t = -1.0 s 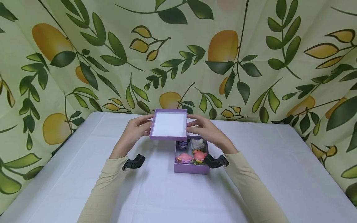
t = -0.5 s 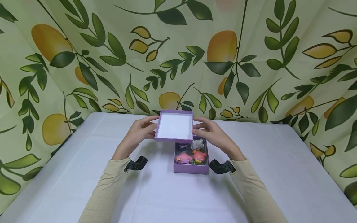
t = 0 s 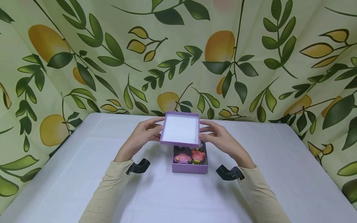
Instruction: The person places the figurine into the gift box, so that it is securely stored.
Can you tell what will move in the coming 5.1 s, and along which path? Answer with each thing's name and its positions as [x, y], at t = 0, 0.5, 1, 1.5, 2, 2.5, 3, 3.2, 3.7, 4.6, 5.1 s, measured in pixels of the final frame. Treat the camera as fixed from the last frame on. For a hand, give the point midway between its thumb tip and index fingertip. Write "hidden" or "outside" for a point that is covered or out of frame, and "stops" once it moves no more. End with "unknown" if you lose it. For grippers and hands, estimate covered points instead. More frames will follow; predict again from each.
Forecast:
purple gift box lid: [181, 129] [186, 127] [189, 127] [189, 127] [189, 124] [189, 124] [191, 127] [191, 129] [191, 135] [191, 143] [192, 146]
left hand: [165, 123] [170, 124] [172, 124] [172, 124] [172, 123] [172, 125] [175, 129] [175, 131] [175, 132] [178, 137] [177, 140]
right hand: [201, 129] [207, 128] [209, 129] [208, 129] [208, 126] [210, 128] [211, 128] [211, 129] [211, 131] [207, 136] [207, 137]

